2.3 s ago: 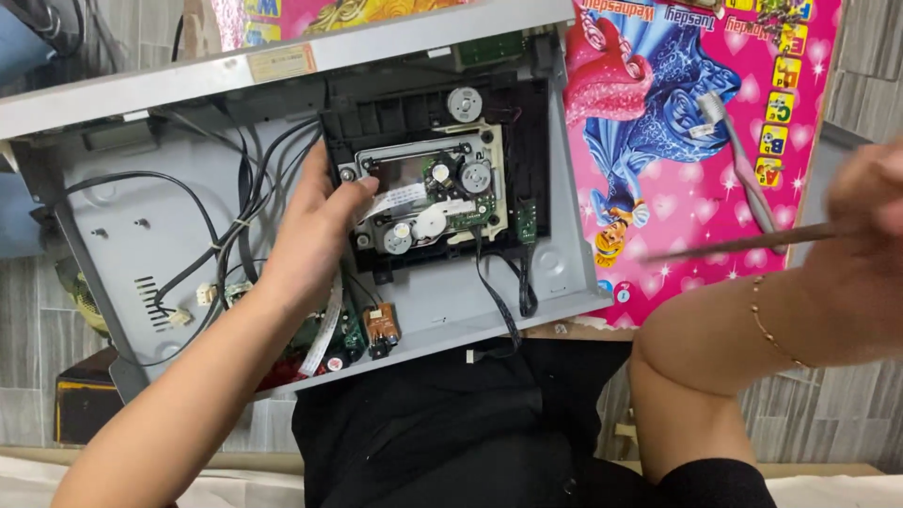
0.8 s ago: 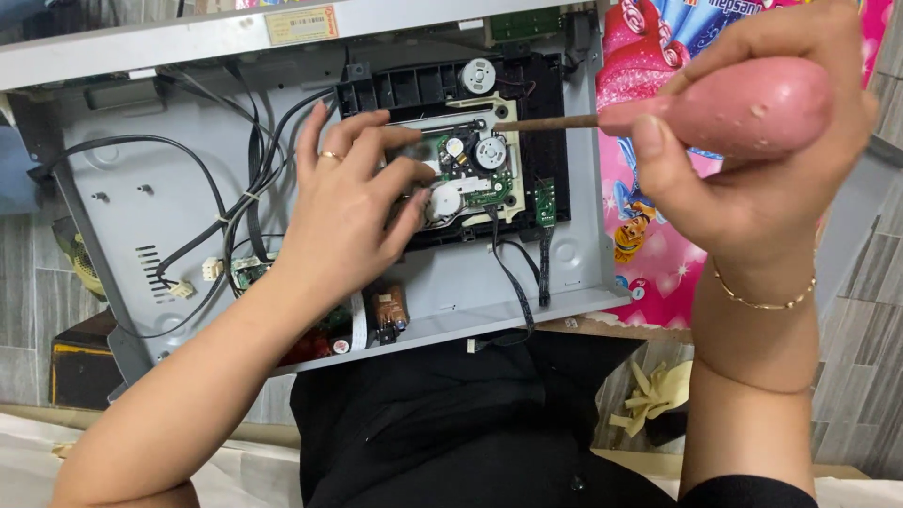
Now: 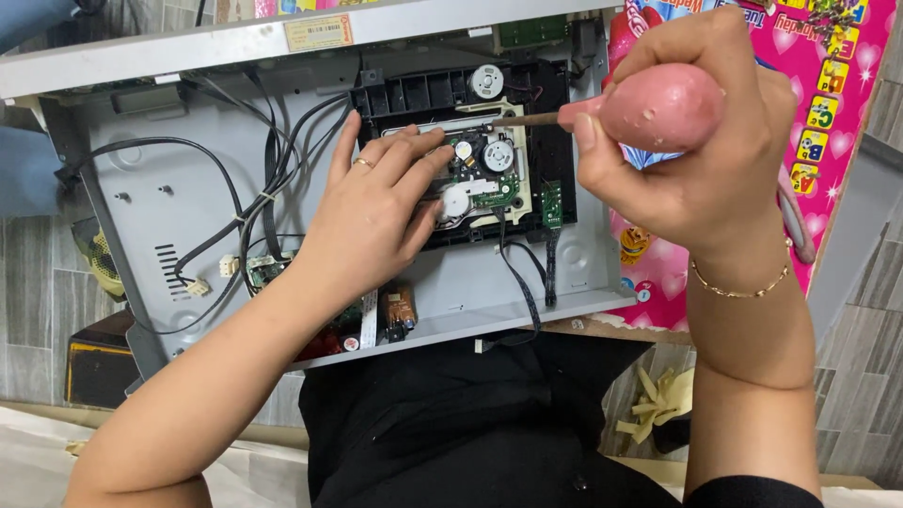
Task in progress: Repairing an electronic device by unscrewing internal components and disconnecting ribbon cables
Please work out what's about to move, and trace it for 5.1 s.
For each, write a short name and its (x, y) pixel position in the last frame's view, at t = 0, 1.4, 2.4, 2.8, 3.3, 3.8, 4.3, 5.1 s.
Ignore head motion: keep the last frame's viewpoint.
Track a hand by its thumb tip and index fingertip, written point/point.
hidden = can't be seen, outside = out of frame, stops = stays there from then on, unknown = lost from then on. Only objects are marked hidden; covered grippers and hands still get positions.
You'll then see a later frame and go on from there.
pink-handled screwdriver: (614, 113) (609, 110) (608, 115) (615, 113) (596, 131) (599, 82) (619, 86) (564, 77)
left hand: (435, 204)/(444, 148) (436, 205)/(445, 149) (437, 205)/(446, 149) (435, 206)/(446, 148) (437, 204)/(446, 148) (540, 139)/(557, 81) (546, 114)/(545, 98) (539, 113)/(514, 98)
right hand: (579, 110)/(634, 75) (574, 104)/(628, 68) (577, 107)/(629, 76) (586, 106)/(643, 70) (562, 127)/(602, 100) (561, 122)/(578, 73) (537, 59)/(646, 34) (617, 35)/outside

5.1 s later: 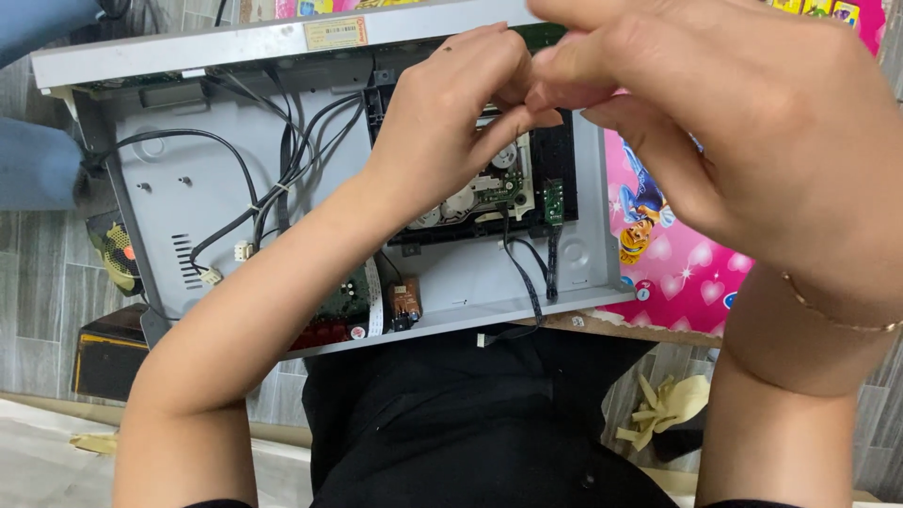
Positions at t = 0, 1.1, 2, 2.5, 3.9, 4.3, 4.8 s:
pink-handled screwdriver: (564, 78) (606, 83) (596, 73) (593, 75) (607, 58) (582, 100) (591, 95)
left hand: (542, 114)/(516, 99) (534, 114)/(560, 96) (537, 113)/(567, 82) (531, 114)/(564, 85) (498, 86)/(507, 78) (506, 86)/(513, 77) (548, 130)/(541, 109)
right hand: (615, 35)/outside (554, 101)/(596, 32) (578, 85)/(627, 6) (578, 87)/(633, 10) (688, 19)/outside (657, 106)/(694, 64) (695, 122)/(725, 64)

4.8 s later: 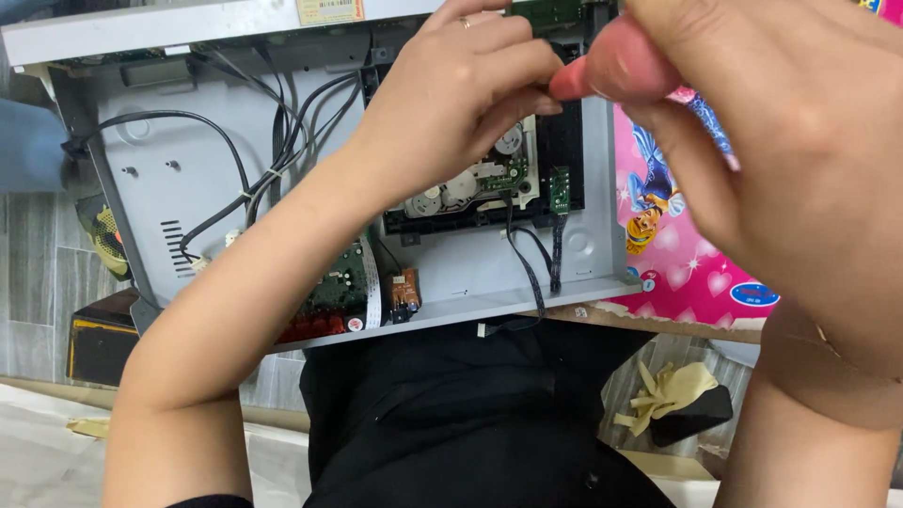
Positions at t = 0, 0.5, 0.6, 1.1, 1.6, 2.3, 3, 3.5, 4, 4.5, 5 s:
pink-handled screwdriver: (600, 71) (613, 88) (623, 73) (609, 66) (411, 98) (346, 123) (278, 123) (280, 114) (283, 106) (293, 157) (221, 166)
black disc drive mechanism: (485, 150) (485, 150) (485, 150) (452, 148) (427, 161) (355, 187) stops
left hand: (551, 108)/(544, 85) (502, 88)/(497, 40) (409, 62)/(403, 46) (360, 166)/(345, 150) (365, 170)/(349, 154) (352, 155)/(335, 116) (331, 152)/(342, 101) (363, 158)/(336, 133) (356, 141)/(334, 89) (370, 187)/(353, 124) (329, 162)/(305, 117)
right hand: (711, 103)/(751, 37) (679, 98)/(695, 5) (676, 92)/outside (607, 85)/outside (450, 90)/outside (396, 174)/(306, 96) (240, 125)/(230, 52) (261, 220)/(222, 102) (285, 126)/(300, 87) (341, 191)/(241, 153) (212, 238)/(203, 120)

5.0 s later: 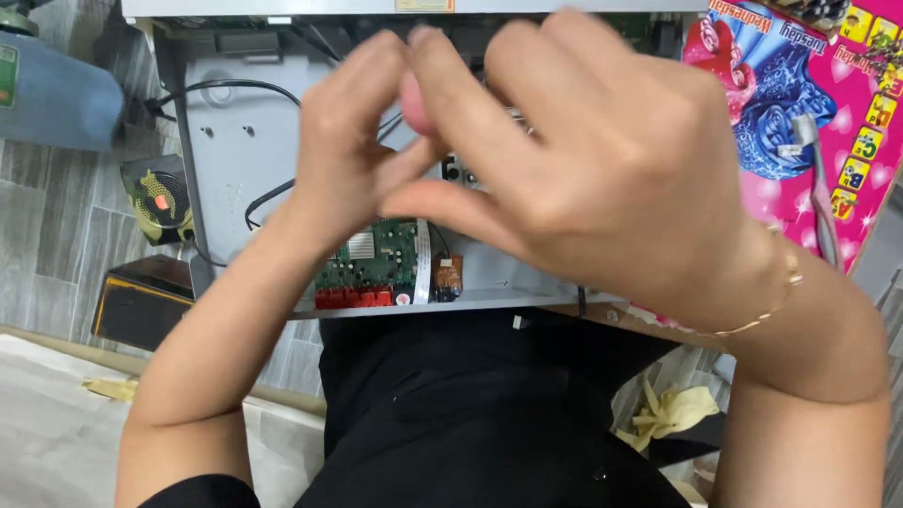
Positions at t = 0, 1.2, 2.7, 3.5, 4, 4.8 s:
pink-handled screwdriver: (418, 104) hidden (594, 149) (683, 178) (738, 263) (732, 324)
black disc drive mechanism: (463, 169) (463, 169) (542, 149) (536, 153) (536, 162) (531, 142)
left hand: (454, 130)/(452, 84) (472, 123)/(454, 122) (452, 159)/(437, 163) (472, 176)/(478, 136) (497, 221)/(492, 150) (508, 225)/(509, 113)
right hand: (385, 170)/(422, 60) (420, 110)/(473, 70) (600, 143)/(653, 121) (768, 218)/(749, 161) (812, 298)/(803, 298) (808, 371)/(788, 383)

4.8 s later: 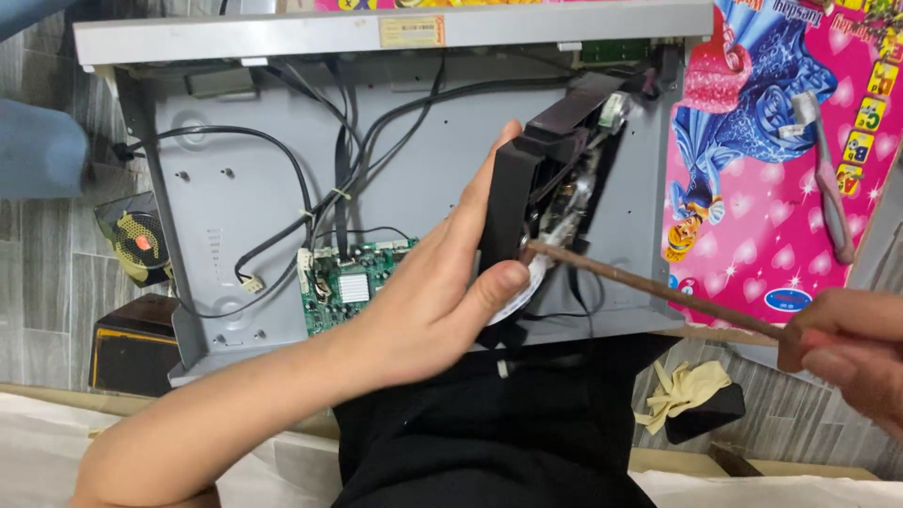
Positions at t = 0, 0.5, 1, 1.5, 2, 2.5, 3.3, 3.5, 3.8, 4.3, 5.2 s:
pink-handled screwdriver: (734, 317) (705, 355) (703, 375) (702, 374) (704, 364) (708, 351) (706, 347) (704, 352) (714, 346) (718, 347) (720, 334)
black disc drive mechanism: (553, 198) (576, 209) (587, 215) (584, 212) (583, 210) (573, 215) (572, 210) (569, 209) (569, 210) (572, 212) (577, 210)
left hand: (523, 269)/(515, 142) (537, 272)/(525, 176) (550, 282)/(529, 191) (548, 277)/(529, 186) (547, 278)/(528, 184) (530, 262)/(525, 174) (528, 264)/(517, 171) (527, 268)/(515, 169) (531, 259)/(525, 163) (533, 259)/(525, 157) (536, 259)/(532, 161)
right hand: (811, 364)/(790, 373) (769, 401)/(750, 389) (766, 424)/(775, 375) (759, 389)/(781, 392) (761, 367)/(783, 355) (775, 335)/(773, 368) (756, 412)/(764, 348) (749, 379)/(772, 344) (772, 347)/(809, 332) (755, 359)/(791, 334) (768, 324)/(814, 328)

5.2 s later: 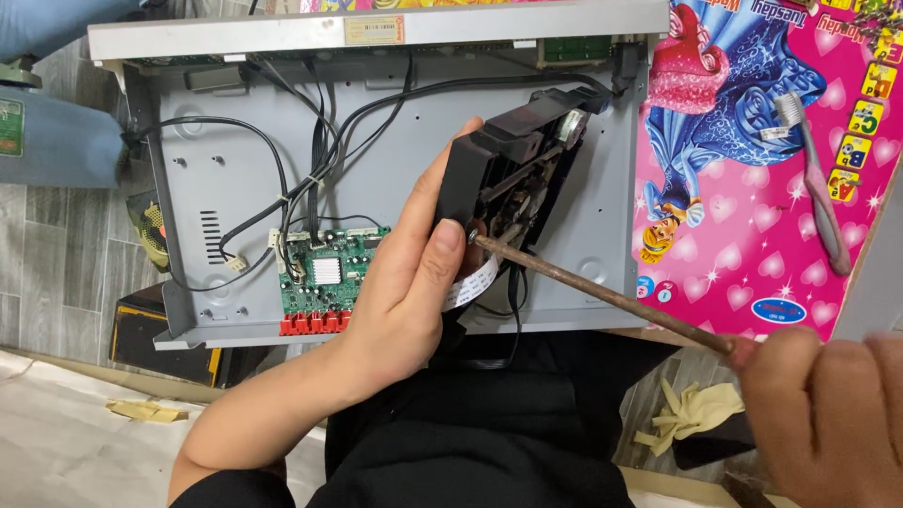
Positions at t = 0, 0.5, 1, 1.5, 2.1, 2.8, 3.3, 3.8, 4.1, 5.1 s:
pink-handled screwdriver: (694, 333) (674, 346) (693, 323) (711, 337) (702, 343) (716, 341) (717, 318) (717, 300) (715, 305) (723, 313)
left hand: (455, 228)/(471, 136) (454, 223)/(465, 132) (449, 231)/(462, 138) (460, 233)/(473, 141) (450, 222)/(457, 132) (489, 238)/(471, 132) (469, 222)/(448, 129) (430, 214)/(452, 120) (432, 218)/(452, 124) (438, 221)/(456, 125)
right hand: (744, 324)/(792, 331) (754, 358)/(725, 362) (745, 348)/(769, 322) (791, 347)/(781, 339) (743, 381)/(748, 379) (771, 366)/(757, 384) unknown

